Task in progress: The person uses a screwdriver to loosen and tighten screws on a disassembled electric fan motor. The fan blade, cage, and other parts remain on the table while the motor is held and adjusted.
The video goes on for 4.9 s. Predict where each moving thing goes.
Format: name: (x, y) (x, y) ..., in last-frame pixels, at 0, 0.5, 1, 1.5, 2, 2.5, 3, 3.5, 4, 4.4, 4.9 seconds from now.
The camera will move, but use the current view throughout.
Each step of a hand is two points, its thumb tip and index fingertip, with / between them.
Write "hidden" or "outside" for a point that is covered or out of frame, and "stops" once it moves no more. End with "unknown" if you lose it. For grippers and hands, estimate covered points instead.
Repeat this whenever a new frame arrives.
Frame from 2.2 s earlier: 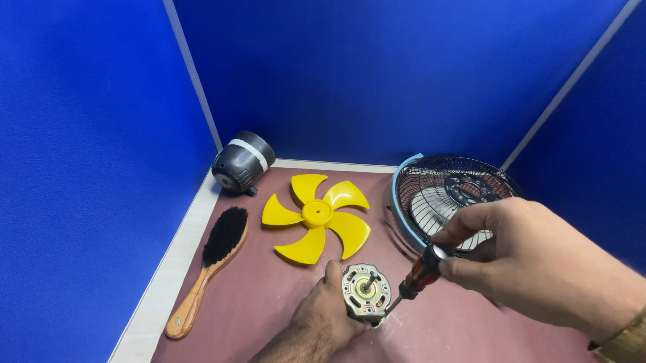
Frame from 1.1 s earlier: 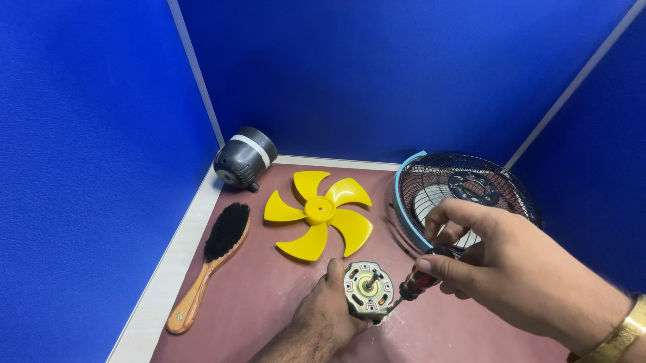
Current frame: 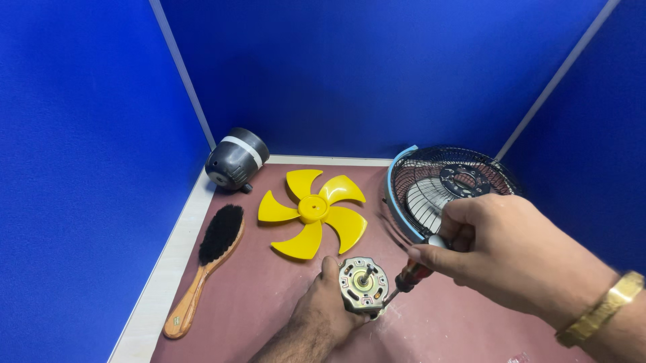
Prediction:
red and black screwdriver: (410, 275) (411, 266) (417, 269) (421, 275) (415, 285) (421, 270) (429, 272) stops
left hand: (368, 320)/(335, 273) (370, 319)/(337, 268) (369, 320)/(336, 267) (368, 320)/(337, 256) (369, 323)/(340, 261) (370, 322)/(343, 260) (373, 322)/(342, 259) (372, 324)/(343, 259) stops
right hand: (424, 258)/(465, 266) (421, 245)/(426, 235) (423, 238)/(450, 232) (443, 258)/(455, 240) (434, 291)/(474, 285) (434, 256)/(420, 243) (445, 244)/(451, 255) (447, 259)/(461, 249) (460, 250)/(451, 244) (442, 244)/(441, 250) (434, 258)/(443, 239)

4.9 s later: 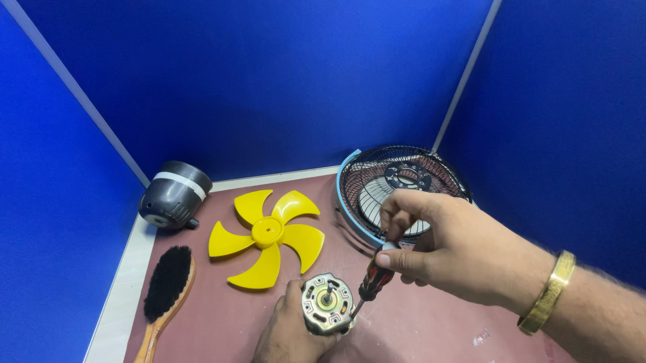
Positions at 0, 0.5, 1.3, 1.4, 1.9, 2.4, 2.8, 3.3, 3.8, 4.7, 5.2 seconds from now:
right hand: (377, 265)/(384, 244) (391, 263)/(411, 266) (380, 267)/(408, 259) (379, 265)/(391, 253) (389, 261)/(420, 264) (380, 276)/(378, 272) (364, 261)/(359, 251) (380, 261)/(407, 256) (377, 257)/(370, 243) (377, 263)/(368, 255) (353, 264)/(388, 255)

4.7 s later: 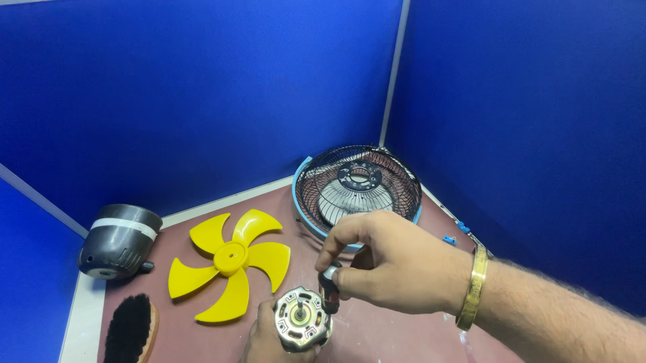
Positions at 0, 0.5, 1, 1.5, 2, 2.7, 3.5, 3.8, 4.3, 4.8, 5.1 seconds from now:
red and black screwdriver: (330, 296) (333, 302) (325, 303) (324, 311) (317, 313) (325, 310) (323, 312) (324, 313) (332, 318) (329, 314) (321, 300)
left hand: (320, 343)/(283, 294) (321, 343)/(286, 297) (322, 345)/(283, 300) (319, 353)/(277, 307) (317, 356)/(276, 310) (319, 357)/(275, 308) (317, 360)/(276, 311) (318, 359)/(276, 309) (321, 353)/(273, 308) (318, 351)/(269, 303) (319, 353)/(268, 302)
right hand: (331, 281)/(323, 273) (310, 286)/(343, 268) (321, 286)/(320, 276) (294, 297)/(341, 273) (323, 295)/(309, 292) (315, 298)/(346, 276) (322, 297)/(335, 281) (307, 303)/(328, 270) (299, 302)/(342, 284) (339, 320)/(314, 306) (315, 316)/(306, 268)

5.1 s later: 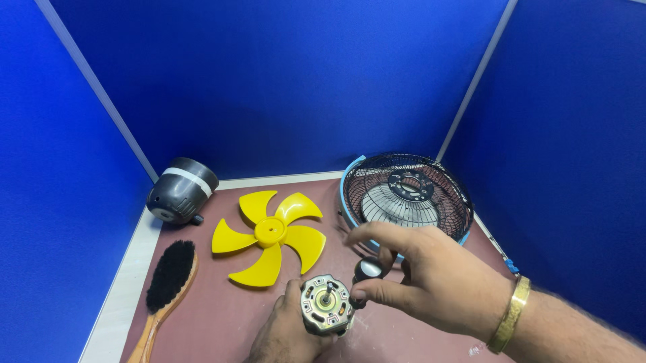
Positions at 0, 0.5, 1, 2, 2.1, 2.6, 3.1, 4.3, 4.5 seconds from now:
red and black screwdriver: (362, 283) (372, 298) (370, 304) (369, 276) (367, 278) stops
right hand: (354, 296)/(353, 250) (356, 273)/(406, 287) (365, 281)/(378, 290) (387, 250)/(383, 241) (380, 252)/(382, 239) (380, 260)/(369, 251) (386, 265)/(369, 258) (371, 263)/(367, 247) (375, 270)/(364, 250)

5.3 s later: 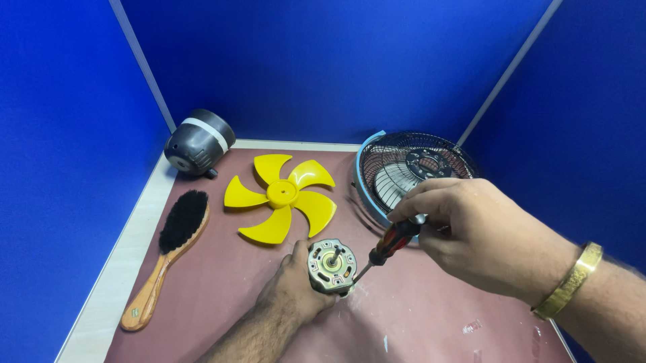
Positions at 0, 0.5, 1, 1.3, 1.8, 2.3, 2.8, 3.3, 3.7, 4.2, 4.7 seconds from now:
right hand: (414, 241)/(392, 226) (408, 223)/(402, 215) (405, 226)/(432, 234) (415, 240)/(401, 219) (399, 235)/(407, 221) (397, 234)/(430, 245) (406, 237)/(396, 221) (408, 222)/(409, 227) (401, 230)/(442, 252) (410, 235)/(418, 220) (407, 238)/(447, 268)

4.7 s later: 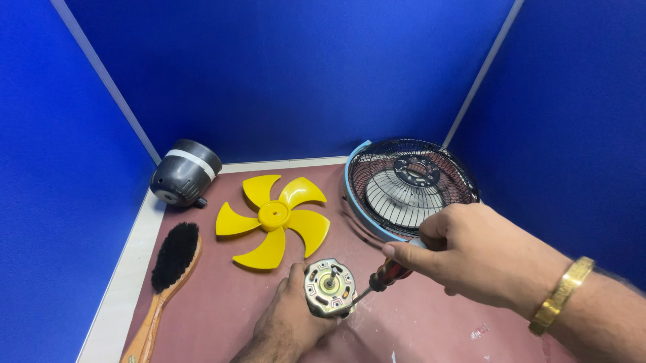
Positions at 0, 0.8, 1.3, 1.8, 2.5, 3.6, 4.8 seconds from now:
metal fan motor: (330, 288) (320, 282) (380, 204) (425, 180) (445, 202) (451, 220) (461, 235)
red and black screwdriver: (387, 275) (467, 315) (561, 223) outside outside outside outside
left hand: (341, 323)/(308, 266) (345, 296)/(313, 264) (390, 214)/(379, 198) (447, 195)/(452, 179) (414, 139)/(468, 165) (409, 158)/(436, 164) (426, 164)/(452, 173)
right hand: (398, 254)/(442, 279) outside/(479, 342) (519, 268)/(537, 266) (538, 153)/(563, 164) (519, 153)/(611, 194) (542, 176)/(605, 171) (565, 158)/(617, 164)

